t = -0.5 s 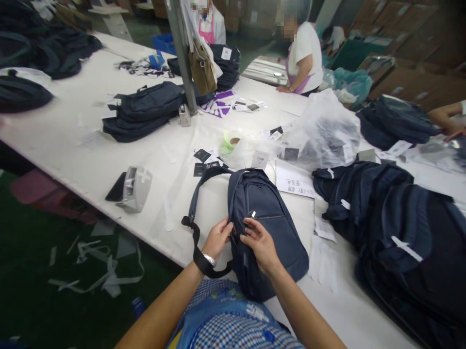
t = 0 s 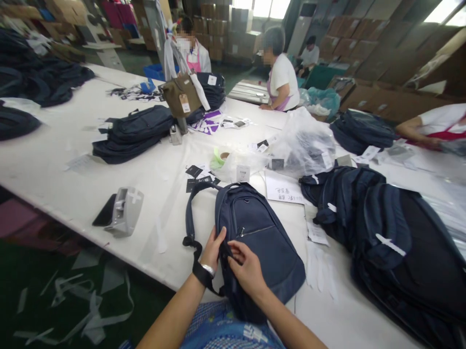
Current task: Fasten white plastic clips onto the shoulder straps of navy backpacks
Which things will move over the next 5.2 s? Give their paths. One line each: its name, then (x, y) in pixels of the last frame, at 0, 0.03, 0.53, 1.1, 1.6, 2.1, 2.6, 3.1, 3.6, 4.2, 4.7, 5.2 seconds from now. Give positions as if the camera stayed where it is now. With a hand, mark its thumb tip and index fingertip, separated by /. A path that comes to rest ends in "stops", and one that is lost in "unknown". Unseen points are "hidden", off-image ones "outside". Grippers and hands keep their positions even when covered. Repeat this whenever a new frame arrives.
navy backpack: (258, 248) (257, 250) (258, 253) (255, 248) (285, 242) (246, 245) (229, 247) (233, 243) (248, 269) (261, 284) (244, 259) (237, 250)
right hand: (229, 258)/(229, 243) (229, 259)/(228, 245) (233, 233)/(235, 236) (232, 284)/(238, 247) (309, 284)/(316, 250) (281, 292)/(279, 280) (301, 255)/(299, 241) (306, 226)/(298, 227) (299, 208)/(299, 198) (305, 199)/(305, 192) (279, 180)/(285, 174) (268, 184)/(272, 181)

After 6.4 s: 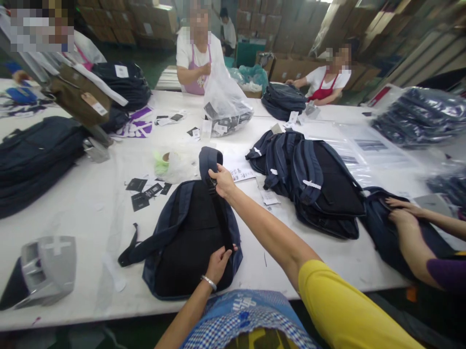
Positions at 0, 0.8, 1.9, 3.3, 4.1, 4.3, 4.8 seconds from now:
navy backpack: (192, 238) (190, 233) (191, 237) (199, 243) (205, 244) (202, 245) (200, 247)
left hand: (232, 249)/(235, 246) (229, 220)/(226, 215) (228, 233)/(224, 228) (229, 241)/(228, 244) (232, 255)/(228, 250) stops
right hand: (207, 168)/(210, 164) (210, 167)/(212, 165) (235, 247)/(236, 245) (244, 276)/(241, 277) (251, 286)/(246, 285) (272, 243)/(268, 243) (273, 221)/(275, 221)

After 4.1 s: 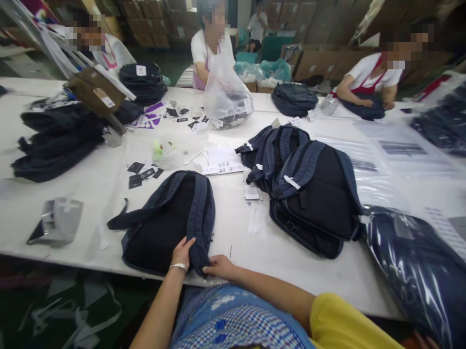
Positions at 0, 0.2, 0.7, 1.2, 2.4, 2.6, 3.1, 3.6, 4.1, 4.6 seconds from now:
white plastic strap clip: hidden hidden (252, 220) (253, 230) (188, 242) (186, 242) (189, 242) (186, 242) stops
left hand: (196, 239)/(194, 234) (196, 239)/(195, 234) (195, 240)/(194, 234) (195, 239)/(194, 234) (192, 239)/(180, 239) (191, 239)/(186, 240) (191, 239)/(187, 239) (193, 241)/(189, 240) (182, 244)/(183, 240) (183, 246)/(185, 244)
right hand: (204, 269)/(203, 268) (238, 236)/(236, 236) (250, 216)/(252, 217) (251, 223)/(250, 221) (195, 243)/(196, 244) (195, 242)/(196, 243) (202, 242)/(197, 235) (190, 240)/(190, 241) stops

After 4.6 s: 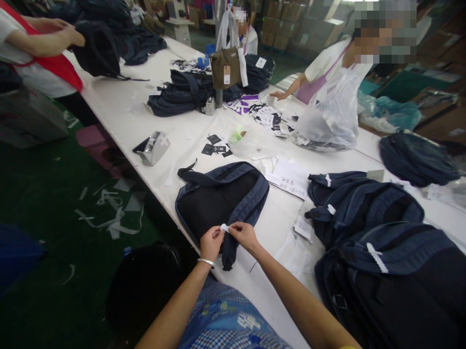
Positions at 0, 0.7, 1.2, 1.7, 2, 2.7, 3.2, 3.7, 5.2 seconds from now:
navy backpack: (221, 206) (220, 206) (220, 203) (219, 202) (219, 201) (221, 203) (221, 203) (223, 204) (196, 167)
left hand: (225, 230)/(224, 229) (224, 229)/(224, 226) (223, 230)/(225, 231) (223, 231)/(223, 234) (222, 228)/(219, 230) (224, 225)/(227, 229) (227, 225)/(228, 228) (231, 229)/(229, 226) (207, 144)/(214, 141)
right hand: (230, 228)/(229, 230) (226, 229)/(230, 227) (228, 231)/(228, 233) (230, 228)/(228, 231) (230, 227)/(229, 231) (231, 231)/(231, 233) (235, 224)/(237, 234) (238, 227)/(238, 238) (223, 122)/(223, 131)

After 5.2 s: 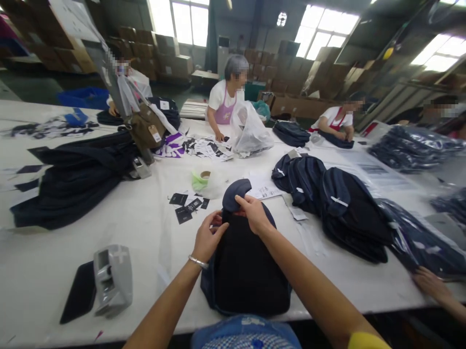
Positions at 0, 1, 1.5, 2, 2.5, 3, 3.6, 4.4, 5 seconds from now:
navy backpack: (246, 258) (238, 252) (239, 247) (239, 246) (244, 246) (246, 251) (250, 254) (246, 256) (245, 259)
left hand: (227, 224)/(222, 214) (225, 229)/(229, 229) (221, 248)/(225, 250) (219, 231)/(225, 229) (214, 249)/(219, 247) (221, 259)/(227, 254) (229, 260)/(230, 251) (230, 282)/(232, 281) (233, 275)/(232, 275)
right hand: (236, 196)/(234, 202) (233, 189)/(228, 190) (227, 193)/(224, 194) (225, 194)/(222, 196) (226, 250)/(223, 247) (225, 283)/(221, 277) (234, 285)/(229, 282) (240, 278)/(237, 271) (239, 296)/(235, 284)

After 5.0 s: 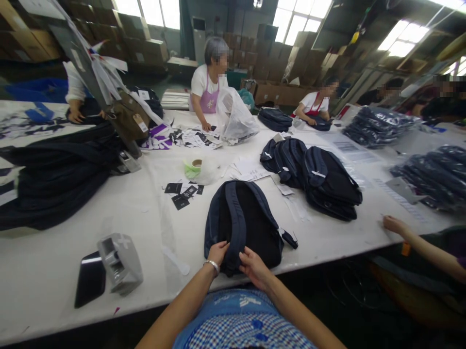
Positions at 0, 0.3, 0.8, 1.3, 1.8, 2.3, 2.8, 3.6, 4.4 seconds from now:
navy backpack: (242, 227) (244, 227) (246, 226) (249, 227) (249, 227) (252, 227) (261, 230) (254, 227) (245, 228)
left hand: (233, 242)/(232, 243) (235, 235)/(234, 242) (237, 235)/(234, 237) (232, 233)/(233, 235) (234, 244)/(228, 246) (219, 227)/(221, 229) (244, 208)/(243, 196) (236, 202)/(235, 201) (224, 241)/(224, 240)
right hand: (240, 253)/(236, 246) (235, 256)/(231, 249) (232, 253)/(231, 251) (232, 248)/(224, 250) (228, 257)/(234, 255) (236, 247)/(236, 244) (219, 232)/(219, 225) (229, 229)/(227, 230) (229, 232)/(227, 228)

